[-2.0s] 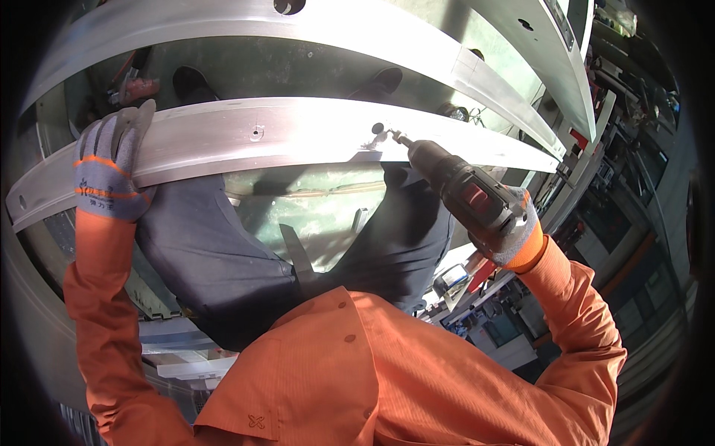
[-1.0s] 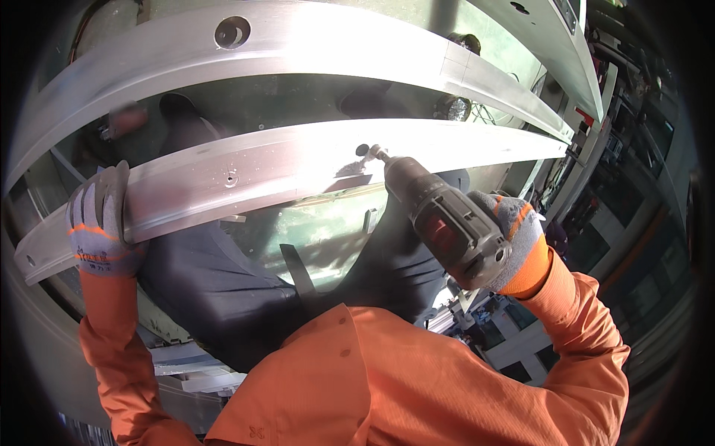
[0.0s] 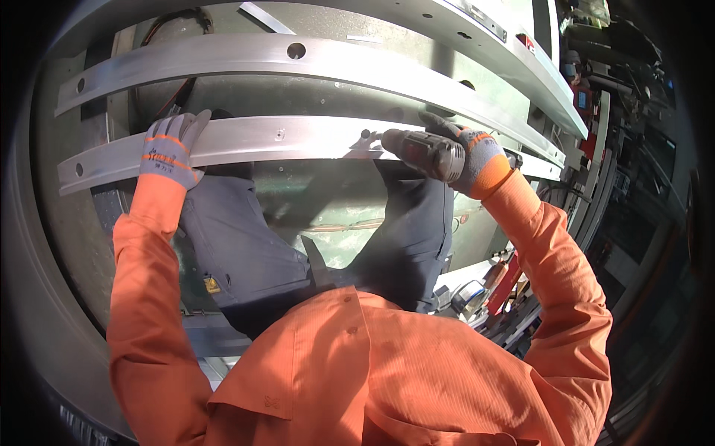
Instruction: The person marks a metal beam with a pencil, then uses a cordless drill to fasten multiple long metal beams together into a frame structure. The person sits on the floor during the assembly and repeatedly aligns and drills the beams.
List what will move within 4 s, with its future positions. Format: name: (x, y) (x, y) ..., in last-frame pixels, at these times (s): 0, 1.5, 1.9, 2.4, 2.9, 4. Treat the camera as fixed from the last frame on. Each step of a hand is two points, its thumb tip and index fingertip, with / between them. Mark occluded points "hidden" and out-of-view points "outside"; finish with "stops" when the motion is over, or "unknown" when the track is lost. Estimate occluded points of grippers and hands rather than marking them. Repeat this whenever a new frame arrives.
cordless drill: (428, 154) (397, 125) (401, 124) (402, 131) (415, 146) (411, 136)
right hand: (432, 169)/(430, 125) (413, 148)/(416, 141) (412, 149)/(417, 143) (414, 155)/(416, 146) (407, 165)/(402, 144) (416, 151)/(419, 146)

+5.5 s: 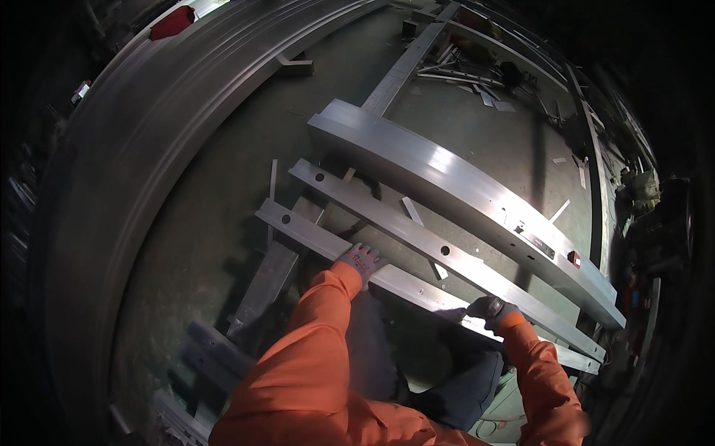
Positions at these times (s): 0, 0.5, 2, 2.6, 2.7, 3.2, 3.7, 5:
cordless drill: (485, 308) (493, 317) (493, 406) (484, 408) (485, 408) (482, 406) (482, 405) (518, 337)
left hand: (365, 284)/(386, 257) (357, 283)/(380, 255) (461, 376)/(476, 356) (446, 367)/(452, 359) (446, 365)/(451, 356) (429, 368)/(451, 346) (437, 369)/(436, 359) (396, 278)/(389, 261)
right hand: (487, 326)/(488, 324) (488, 333)/(489, 331) (482, 424)/(483, 399) (473, 424)/(471, 404) (474, 424)/(474, 406) (470, 419)/(470, 402) (470, 419)/(471, 400) (509, 348)/(510, 341)

